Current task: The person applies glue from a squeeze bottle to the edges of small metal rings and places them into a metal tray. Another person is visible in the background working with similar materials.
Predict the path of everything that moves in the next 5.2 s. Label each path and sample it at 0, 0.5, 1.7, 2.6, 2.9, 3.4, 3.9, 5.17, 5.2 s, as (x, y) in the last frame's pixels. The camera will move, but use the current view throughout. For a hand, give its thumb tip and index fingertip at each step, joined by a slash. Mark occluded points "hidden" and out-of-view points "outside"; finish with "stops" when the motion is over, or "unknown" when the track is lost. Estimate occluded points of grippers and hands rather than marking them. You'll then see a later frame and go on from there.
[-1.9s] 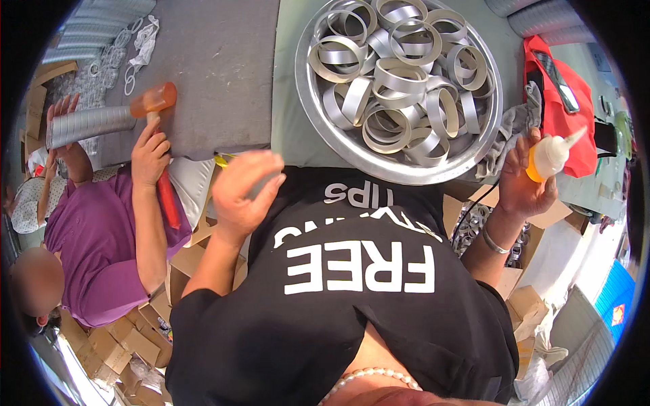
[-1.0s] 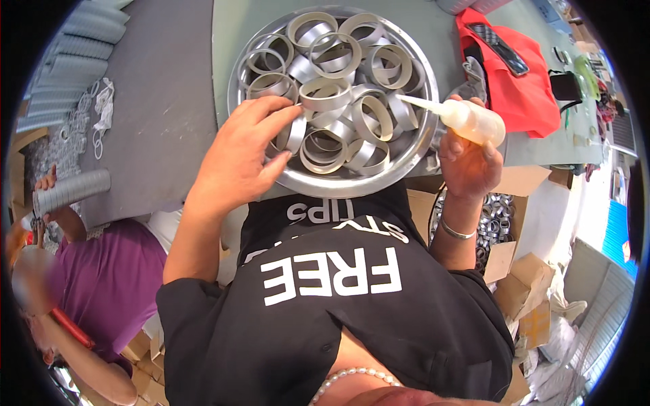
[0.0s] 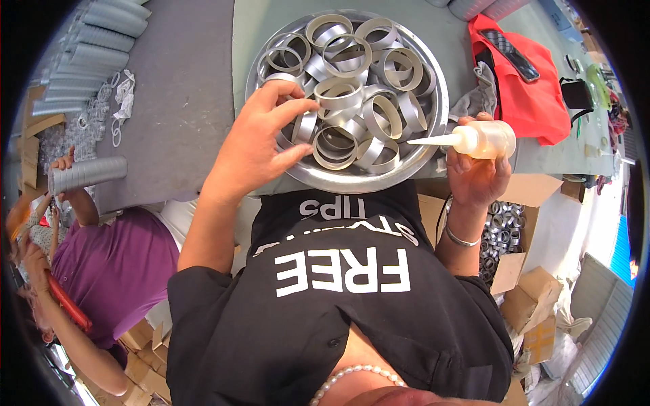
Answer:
glue squeeze bottle: (481, 139) (482, 141) (484, 153) (409, 238) (409, 239) (425, 241) (457, 200) (485, 141) (485, 141)
silver ring: (303, 124) (296, 119) (233, 144) (327, 194) (323, 194) (316, 207) (320, 233) (153, 115) (153, 115)
left hand: (307, 147)/(316, 105) (295, 137)/(304, 94) (248, 159)/(235, 125) (292, 157)/(355, 181) (286, 157)/(348, 181) (342, 242)/(326, 162) (351, 232)/(352, 203) (305, 146)/(282, 104) (304, 146)/(279, 102)
right hand: (509, 163)/(481, 113) (509, 162)/(480, 114) (496, 194)/(502, 118) (384, 280)/(420, 212) (390, 275)/(412, 217) (415, 283)/(441, 209) (473, 221)/(459, 147) (517, 141)/(475, 118) (516, 141)/(475, 117)

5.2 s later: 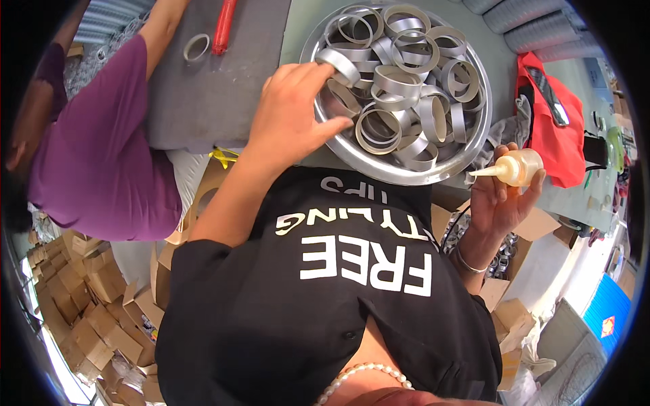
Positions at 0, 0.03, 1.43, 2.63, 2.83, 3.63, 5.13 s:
glue squeeze bottle: (516, 167) (516, 167) (515, 198) (466, 229) (476, 209) (513, 153) (449, 244)
silver ring: (337, 66) (340, 64) (308, 142) (373, 192) (372, 198) hidden (241, 65)
silver ring: hidden hidden (356, 88) (356, 88) (356, 88) (356, 88) (388, 167)
left hand: (349, 124)/(338, 75) (350, 123)/(338, 72) (294, 145)/(309, 111) (369, 223)/(381, 160) (363, 208)/(385, 184) (292, 81)/(272, 42) (380, 205)/(380, 124)
right hand: (543, 175)/(513, 144) (542, 175)/(513, 144) (535, 234)/(528, 160) (447, 278)/(489, 196) (484, 236)/(489, 165) (541, 160)/(505, 128) (415, 279)/(472, 225)

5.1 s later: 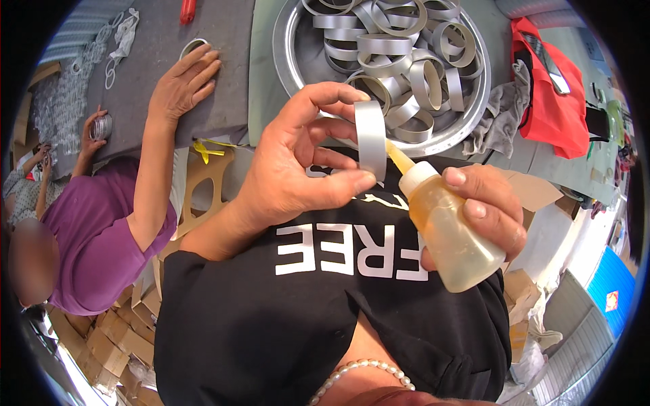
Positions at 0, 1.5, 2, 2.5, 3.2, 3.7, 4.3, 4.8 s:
glue squeeze bottle: (449, 227) (508, 117) (526, 175) (441, 225) (496, 172) (489, 112) (514, 126) (508, 163)
silver ring: (371, 141) (194, 42) (194, 42) hidden hidden hidden hidden hidden
silver ring: hidden hidden (348, 89) (365, 137) (383, 163) (308, 97) (201, 19) (201, 19)
silver ring: (385, 45) (385, 45) (385, 45) (385, 45) (385, 45) (385, 45) (363, 61) (298, 116)
left hand: (367, 186)/(360, 94) (310, 11)/outside (306, 58)/(353, 73) (332, 101)/(375, 128) (366, 184)/(393, 137) (315, 128)/(304, 66) (349, 89)/(342, 75) (265, 100)/(301, 85)
right hand: (413, 266)/(475, 207) (541, 125)/(501, 92) (536, 226)/(547, 135) (423, 214)/(463, 208) (513, 188)/(501, 124) (521, 110)/(476, 87) (545, 132)/(505, 97) (525, 204)/(519, 117)

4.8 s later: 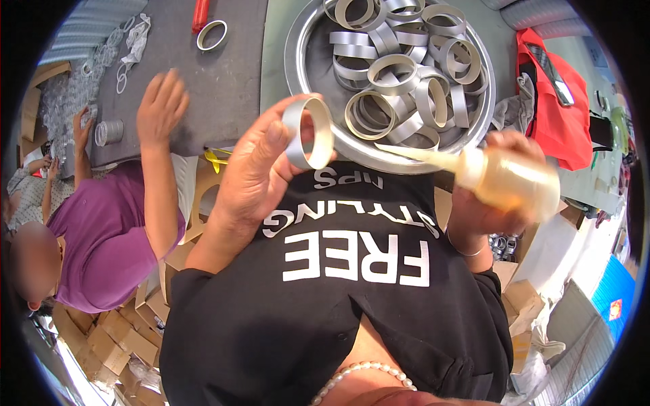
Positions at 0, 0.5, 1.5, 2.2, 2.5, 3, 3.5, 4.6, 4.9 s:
glue squeeze bottle: (508, 181) (419, 241) (470, 140) (515, 136) (520, 141) (535, 176) (459, 220) (506, 154) (523, 139)
silver ring: (308, 133) (346, 162) (386, 206) (220, 55) stops
silver ring: (393, 74) (393, 74) (393, 74) (402, 74) (398, 84) (402, 82) (383, 137) (404, 171) (258, 94)
left hand: (276, 119)/(310, 102) (313, 127)/(361, 137) (368, 219)/(388, 193) (382, 94)/(409, 52) (392, 109)/(406, 59) (399, 105)/(399, 58) (345, 89)/(393, 133) (378, 182)/(414, 156) (268, 113)/(252, 71)
right hand: (522, 220)/(520, 134) (410, 230)/(432, 229) (504, 124)/(450, 113) (549, 142)/(507, 108) (560, 161)/(519, 109) (542, 211)/(549, 141) (417, 237)/(488, 205) (542, 156)/(498, 124) (551, 141)/(517, 118)

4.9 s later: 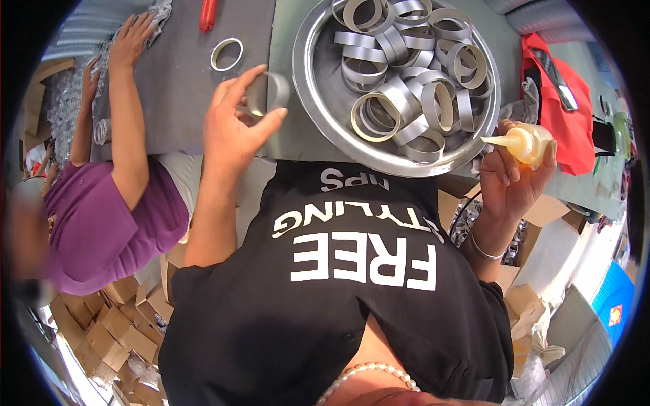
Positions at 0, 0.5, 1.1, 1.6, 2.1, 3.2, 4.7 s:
glue squeeze bottle: (527, 143) (525, 143) (516, 137) (474, 246) (438, 241) (483, 129) (486, 243)
silver ring: (266, 94) (183, 90) (183, 90) (183, 90) (183, 90) (183, 90) hidden
silver ring: hidden (369, 16) (265, 112) (344, 149) (360, 165) (388, 182) (184, 58)
left hand: (275, 114)/(260, 72) (374, 38)/outside (277, 123)/(257, 91) (315, 128)/(356, 133) (356, 174)/(365, 132) (357, 188)/(371, 158) (301, 110)/(351, 134)
right hand: (554, 145)/(522, 122) (554, 145)/(519, 122) (548, 141)/(511, 114) (434, 277)/(506, 223) (413, 245)/(460, 221) (517, 120)/(473, 111) (450, 283)/(522, 224)

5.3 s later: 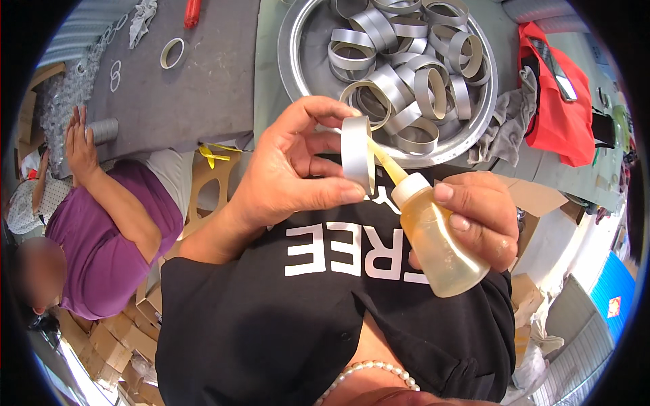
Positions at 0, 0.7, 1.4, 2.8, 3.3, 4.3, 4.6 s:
glue squeeze bottle: (438, 238) (493, 167) (534, 138) (440, 238) (484, 222) (537, 146) (542, 160)
silver ring: (357, 156) (380, 177) (188, 54) stops
silver ring: hidden hidden outside (376, 148) (387, 163) (229, 50) (229, 50)
silver ring: (431, 93) (431, 93) (431, 93) (431, 93) (431, 93) (431, 93) (373, 59)
left hand: (356, 192)/(356, 110) (358, 180)/(381, 177) (301, 11)/outside (349, 119)/(380, 130) (376, 206)/(388, 138) (427, 135)/(437, 66) (378, 93)/(367, 30)
right hand: (424, 230)/(459, 217) (519, 173)/(487, 123) (564, 146)/(526, 111) (428, 231)/(460, 229) (456, 262)/(499, 193) (566, 158)/(529, 119) (567, 172)/(536, 129)

